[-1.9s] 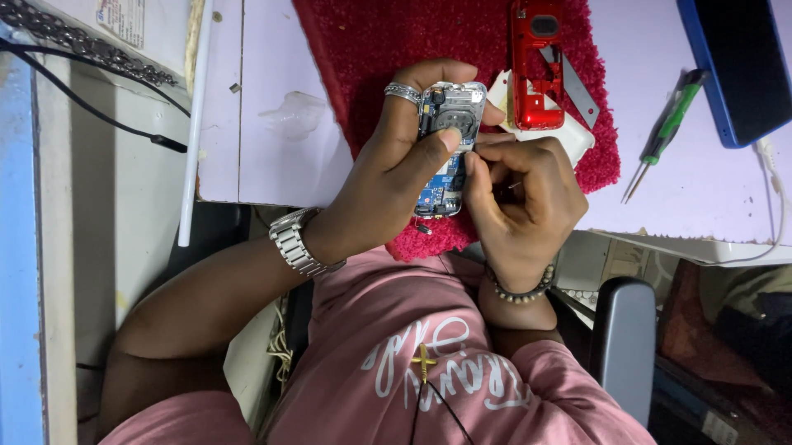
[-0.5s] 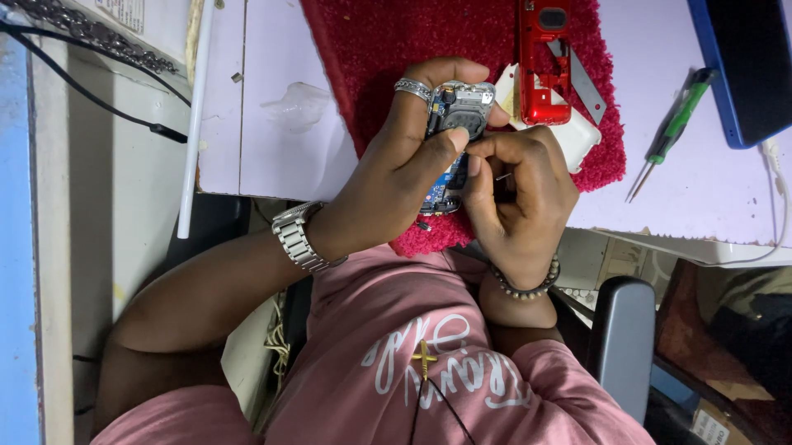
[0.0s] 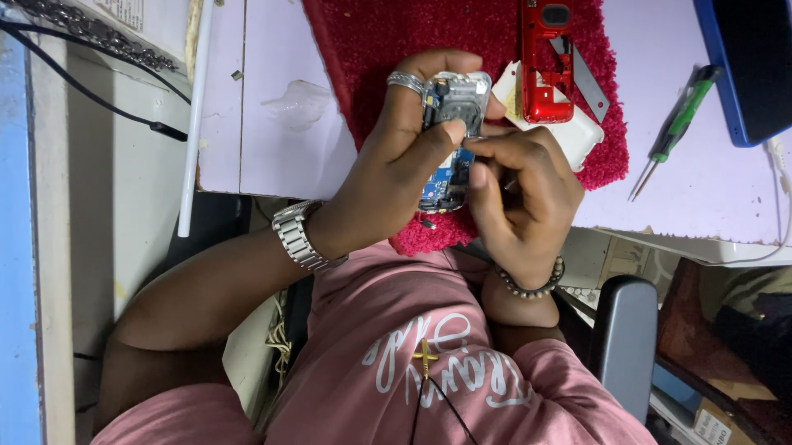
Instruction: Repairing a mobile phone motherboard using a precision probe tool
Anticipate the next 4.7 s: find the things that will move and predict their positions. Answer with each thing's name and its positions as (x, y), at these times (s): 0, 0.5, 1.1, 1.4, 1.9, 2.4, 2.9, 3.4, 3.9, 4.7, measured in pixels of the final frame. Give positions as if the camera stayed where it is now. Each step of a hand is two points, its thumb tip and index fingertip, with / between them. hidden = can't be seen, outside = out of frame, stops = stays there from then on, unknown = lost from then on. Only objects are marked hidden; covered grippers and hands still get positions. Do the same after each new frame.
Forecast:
opened mobile phone with blue circuit board: (452, 141) (450, 134) (452, 133) (455, 133) (451, 134) (456, 142) (459, 143) (460, 143) (467, 142) (472, 148)
thin metal needle probe: (505, 183) (584, 180) (563, 172) (553, 168) (538, 163) (528, 163) (520, 168) (523, 171) (529, 168) (537, 172)
left hand: (458, 128)/(473, 68) (458, 118)/(468, 63) (458, 117)/(467, 64) (465, 118)/(469, 66) (461, 120)/(468, 71) (464, 121)/(478, 68) (468, 126)/(480, 72) (467, 125)/(481, 69) (474, 129)/(489, 76) (480, 138)/(497, 83)
right hand: (484, 166)/(481, 143) (565, 178)/(535, 144) (536, 227)/(544, 221) (475, 366)/(460, 365) (538, 158)/(578, 150) (519, 159)/(562, 153) (504, 157)/(550, 178) (506, 157)/(553, 185) (519, 157)/(563, 182) (521, 158)/(561, 189)

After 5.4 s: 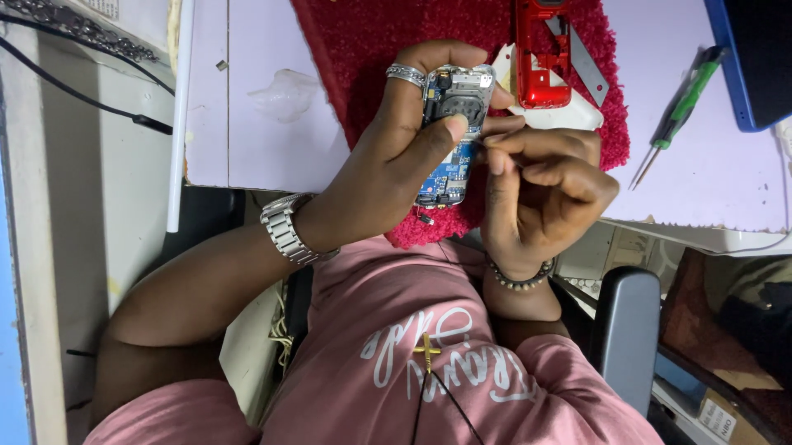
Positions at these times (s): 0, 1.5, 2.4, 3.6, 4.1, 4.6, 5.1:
opened mobile phone with blue circuit board: (453, 136) (449, 134) (441, 129) (411, 117) (417, 122) (405, 112) (408, 118)
thin metal needle probe: (517, 163) (507, 159) (540, 148) (468, 183) (465, 182) (481, 147) (481, 147)
left hand: (461, 121)/(480, 64) (459, 116)/(474, 63) (451, 108)/(453, 54) (415, 108)/(404, 38) (418, 113)/(413, 45) (400, 99)/(392, 37) (407, 104)/(402, 42)
right hand: (503, 151)/(540, 181) (489, 150)/(502, 185) (542, 161)/(555, 164) (478, 178)/(480, 157) (479, 180)/(477, 156) (515, 172)/(550, 129) (576, 65)/(581, 46)

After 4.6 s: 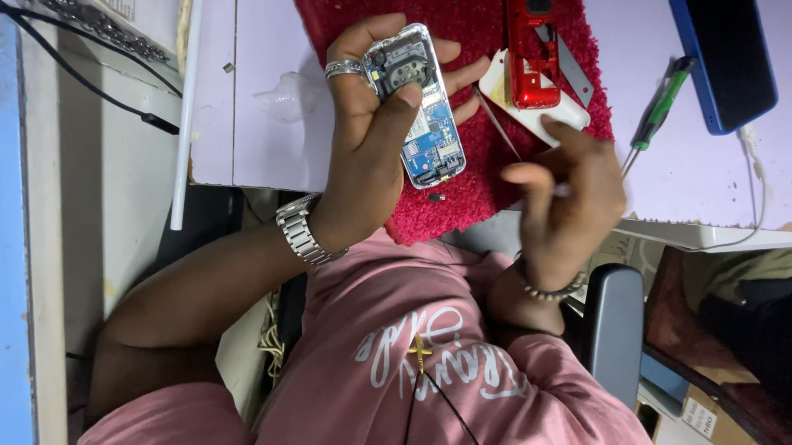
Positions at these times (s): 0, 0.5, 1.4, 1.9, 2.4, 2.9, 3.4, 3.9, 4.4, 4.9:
opened mobile phone with blue circuit board: (418, 105) (420, 112) (425, 114) (432, 115) (433, 116) (433, 118) (434, 119) (443, 137) (451, 140) (440, 110)
flat steel cutter blade: (569, 67) hidden hidden (510, 147) (502, 131) (499, 137) (499, 137) (534, 150) (533, 153) (524, 146)
left hand: (416, 92)/(406, 36) (421, 97)/(414, 41) (430, 99)/(429, 45) (434, 96)/(434, 41) (440, 98)/(433, 42) (438, 102)/(438, 45) (437, 104)/(437, 45) (441, 119)/(456, 38) (450, 124)/(465, 51) (438, 98)/(447, 41)
right hand: (515, 165)/(545, 127) (566, 70)/(570, 52) (726, 164)/(742, 121) (520, 124)/(528, 106) (497, 124)/(512, 83) (507, 126)/(503, 104) (508, 126)/(504, 108) (547, 148)/(547, 127) (547, 152)/(545, 133) (539, 144)/(539, 127)

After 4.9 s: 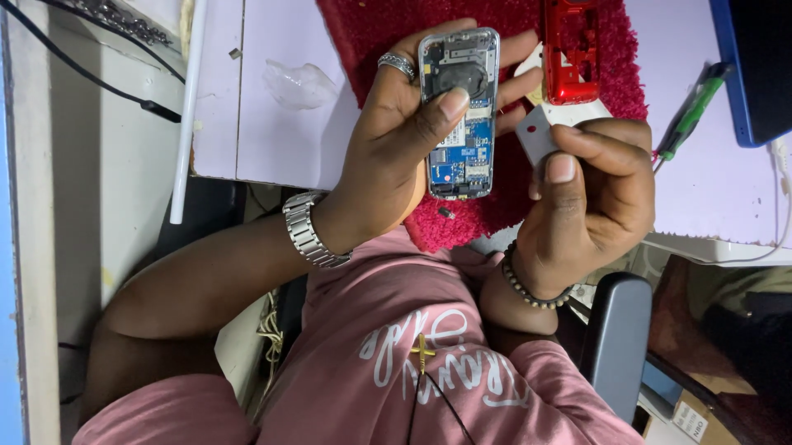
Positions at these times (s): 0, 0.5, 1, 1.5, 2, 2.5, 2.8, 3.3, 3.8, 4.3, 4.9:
opened mobile phone with blue circuit board: (459, 114) (455, 104) (450, 100) (432, 107) (425, 104) (434, 108) (433, 109) stops
flat steel cutter blade: (548, 157) (576, 114) (522, 114) (522, 114) (534, 128) (533, 130) (545, 141) (553, 154) (485, 232) (475, 228) (469, 228)
left hand: (458, 102)/(472, 38) (455, 96)/(461, 19) (445, 88)/(448, 15) (424, 76)/(443, 24) (420, 75)/(432, 31) (427, 75)/(457, 40) (429, 70)/(457, 45) (427, 74)/(456, 46) (428, 77)/(456, 46) (428, 83)/(460, 42) (420, 84)/(447, 30)
right hand: (565, 157)/(564, 137) (586, 114)/(589, 93) (496, 173)/(515, 137) (437, 197)/(459, 161) (539, 131)/(560, 115) (536, 133)/(555, 117) (530, 136)/(556, 108) (547, 161)/(552, 136) (490, 209)/(496, 216) (474, 207)/(484, 216) (467, 202)/(476, 216)

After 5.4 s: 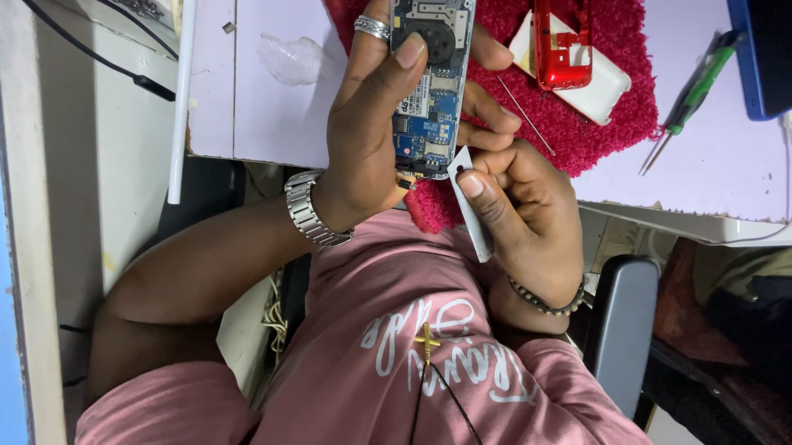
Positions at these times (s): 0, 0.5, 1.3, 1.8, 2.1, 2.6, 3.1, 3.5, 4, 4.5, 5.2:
opened mobile phone with blue circuit board: (428, 84) (417, 68) (412, 67) (413, 66) (414, 63) (415, 69) (416, 69) (418, 70) (416, 71) (428, 74) (412, 79)
thin metal needle probe: (526, 116) (526, 116) (526, 116) (526, 116) (526, 116) (526, 116) (526, 116) (526, 116) (526, 116) (499, 144) (463, 181)
flat steel cutter blade: (470, 204) (459, 197) (460, 194) (459, 185) (460, 182) (492, 170) (462, 194) (466, 194) (568, 109) (567, 124) (567, 124)
left hand: (420, 47)/(445, 14) (401, 26)/(430, 18) (392, 47)/outside (392, 28)/(436, 26) (393, 23)/(443, 34) (392, 27)/(441, 37) (394, 28)/(441, 36) (398, 32)/(435, 31) (398, 35)/(430, 25) (417, 35)/(446, 27) (401, 33)/(429, 26)
right hand: (469, 176)/(474, 189) (472, 172)/(479, 166) (470, 160)/(482, 167) (469, 159)/(482, 167) (469, 160)/(482, 166) (513, 160)/(528, 155) (474, 174)/(484, 174) (483, 170)/(483, 165) (595, 96)/(596, 91) (523, 122)/(540, 116) (485, 192)/(490, 195)

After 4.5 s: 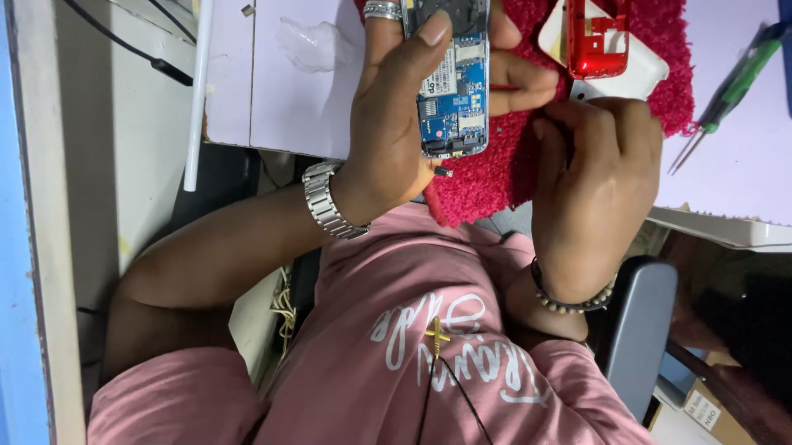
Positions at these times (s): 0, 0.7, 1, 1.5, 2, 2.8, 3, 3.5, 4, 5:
opened mobile phone with blue circuit board: (452, 67) (434, 71) (434, 71) (434, 75) (436, 73) (425, 71) (421, 70) (422, 68) (423, 69) (446, 71)
thin metal needle probe: (521, 140) (484, 178) (485, 175) (490, 171) (488, 170) (479, 168) (479, 164) (476, 160) (474, 164) (587, 157)
left hand: (442, 26)/(472, 16) (425, 23)/(454, 16) (426, 23)/(452, 16) (423, 24)/(448, 16) (423, 23)/(443, 16) (412, 23)/(440, 21) (409, 27)/(443, 23) (406, 26)/(434, 26) (406, 20)/(429, 15) (429, 28)/(443, 5)
right hand: (546, 117)/(564, 111) (504, 190)/(510, 192) (503, 185)/(506, 188) (506, 184)/(511, 185) (507, 183)/(511, 186) (493, 185)/(493, 188) (494, 181)/(493, 185) (488, 179)/(491, 182) (483, 180)/(489, 178) (592, 208)/(593, 190)

